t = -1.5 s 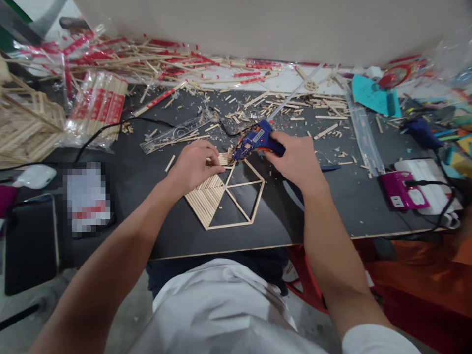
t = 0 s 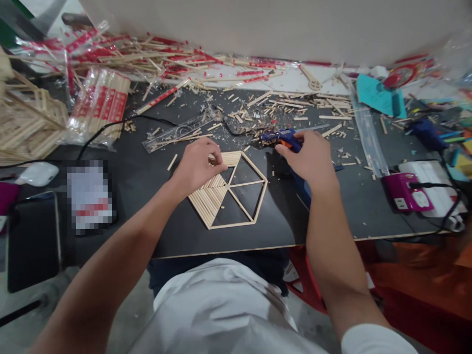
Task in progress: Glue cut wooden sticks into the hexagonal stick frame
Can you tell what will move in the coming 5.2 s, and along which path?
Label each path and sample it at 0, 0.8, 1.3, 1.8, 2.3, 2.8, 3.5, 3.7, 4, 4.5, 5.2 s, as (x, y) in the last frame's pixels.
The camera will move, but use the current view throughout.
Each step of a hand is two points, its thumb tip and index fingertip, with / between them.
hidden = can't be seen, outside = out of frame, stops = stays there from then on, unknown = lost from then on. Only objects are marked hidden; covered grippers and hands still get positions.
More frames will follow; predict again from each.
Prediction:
left hand: (226, 166)/(219, 166) (223, 166)/(221, 161) (220, 166)/(219, 162) (221, 167)/(219, 160) (218, 168)/(214, 159) (218, 167)/(212, 159) (217, 168)/(212, 160) (218, 168)/(212, 159) (218, 168)/(212, 160) (221, 167)/(221, 158) (227, 166)/(230, 154)
right hand: (277, 145)/(289, 135) (238, 163)/(230, 156) (240, 163)/(232, 158) (239, 163)/(231, 158) (240, 167)/(223, 167) (251, 166)/(237, 167) (266, 150)/(258, 154) (275, 144)/(266, 146) (275, 137)/(270, 141) (283, 142)/(292, 131) (277, 136)/(279, 125)

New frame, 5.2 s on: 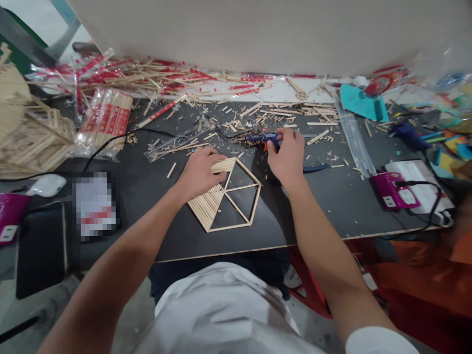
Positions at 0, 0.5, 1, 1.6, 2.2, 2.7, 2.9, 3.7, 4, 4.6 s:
left hand: (224, 172)/(226, 161) (223, 173)/(227, 162) (220, 172)/(222, 161) (222, 169)/(221, 171) (220, 170)/(218, 176) (219, 169)/(220, 171) (221, 170)/(220, 168) (217, 169)/(217, 169) (215, 171)/(217, 170) (202, 135)/(204, 137)
right hand: (269, 143)/(270, 133) (233, 170)/(228, 158) (232, 171)/(230, 160) (234, 173)/(229, 172) (233, 173)/(228, 177) (233, 172)/(227, 175) (233, 172)/(228, 175) (228, 170)/(228, 172) stops

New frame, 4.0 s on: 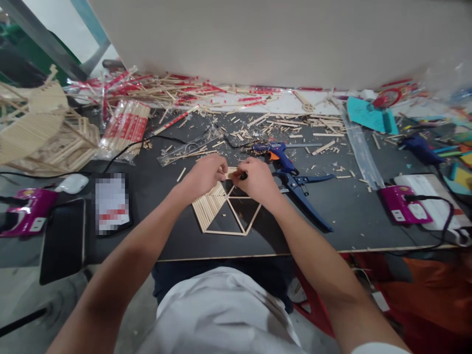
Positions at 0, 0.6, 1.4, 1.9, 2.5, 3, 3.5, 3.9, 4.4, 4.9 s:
short cut wooden stick: (181, 174) (181, 174) (181, 174) (181, 174) (181, 174) (181, 174) (181, 174) (197, 172) (225, 177) (224, 179)
left hand: (222, 176)/(224, 176) (211, 142)/(213, 144) (196, 155)/(200, 154) (206, 161)/(207, 162) (226, 176)/(224, 170) (223, 174)/(222, 169) (182, 159)/(180, 162) (196, 173)/(193, 177) (222, 178)/(219, 179) (215, 167)/(214, 172)
right hand: (235, 178)/(234, 180) (232, 177)/(232, 177) (247, 169)/(241, 169) (240, 176)/(234, 172) (240, 180)/(233, 170) (239, 179)/(233, 171) (238, 175)/(234, 171) (237, 171)/(232, 168) (230, 177)/(228, 180) (233, 178)/(233, 181)

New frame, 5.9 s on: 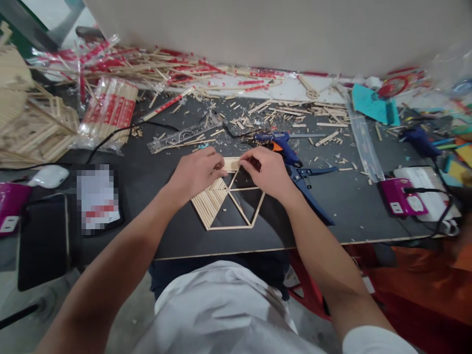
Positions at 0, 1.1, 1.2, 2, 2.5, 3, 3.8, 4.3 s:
short wooden stick offcut: hidden hidden hidden hidden hidden (277, 129) (250, 159) (255, 159)
left hand: (223, 170)/(218, 169) (218, 174)/(222, 177) (218, 173)/(222, 176) (216, 172)/(221, 175) (224, 171)/(221, 175) (223, 167)/(221, 161) (227, 171)/(224, 156) (225, 176)/(224, 157)
right hand: (242, 162)/(241, 164) (236, 166)/(235, 170) (236, 168)/(234, 171) (330, 122)/(326, 125) (326, 120)/(326, 117) (275, 133)/(272, 130) (248, 163)/(244, 157) (236, 172)/(230, 152)

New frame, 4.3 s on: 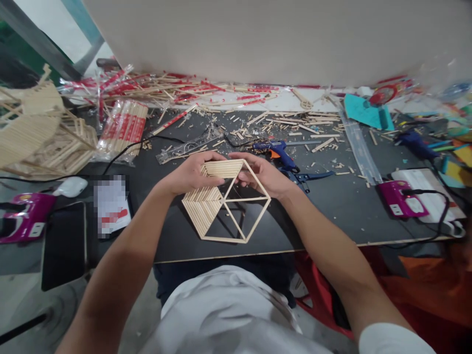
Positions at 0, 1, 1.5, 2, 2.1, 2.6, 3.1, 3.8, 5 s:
hexagonal wooden stick frame: (223, 201) (232, 197) (234, 200) stops
short wooden stick offcut: (255, 166) (266, 164) (246, 169) (243, 168) (244, 168) (223, 172) (193, 179) hidden (196, 179)
long wooden chopstick: (174, 120) (174, 120) (174, 120) (174, 120) (181, 117) (173, 103) (205, 109) (258, 161) (278, 140)
long wooden chopstick: hidden hidden hidden hidden hidden hidden hidden (257, 163) (277, 142)
red and clear chopstick wrapper: (174, 120) (174, 120) (174, 120) (174, 120) (181, 117) (173, 103) (205, 109) (227, 164) (90, 82)
left hand: (227, 182)/(226, 165) (230, 175)/(227, 167) (216, 157)/(211, 161) unknown
right hand: (237, 178)/(231, 161) (265, 148)/(268, 153) (242, 169)/(236, 172) (236, 169)/(232, 172) (233, 167)/(231, 171) (217, 174)/(213, 177) (197, 183)/(203, 184) (242, 160)/(246, 163) (318, 119)/(298, 135)

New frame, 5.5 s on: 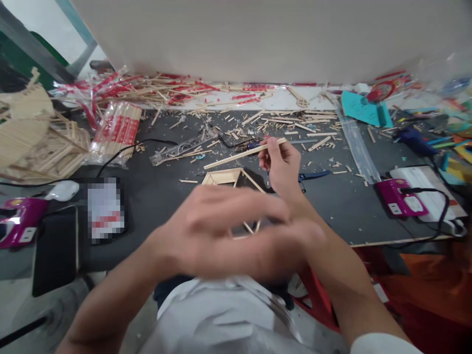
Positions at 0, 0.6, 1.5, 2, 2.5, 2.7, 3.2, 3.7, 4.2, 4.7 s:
hexagonal wooden stick frame: (229, 183) (229, 183) (229, 183) (229, 202) (232, 202) (234, 202) stops
long wooden chopstick: (246, 153) (239, 154) (232, 162) (227, 169) (228, 171) (228, 171) (229, 170) (233, 176) (239, 179) (243, 180)
long wooden chopstick: (246, 155) (240, 155) (190, 155) stops
right hand: (272, 136)/(263, 147) (262, 139)/(256, 148) (244, 163)/(253, 162) (248, 173)/(236, 168) unknown

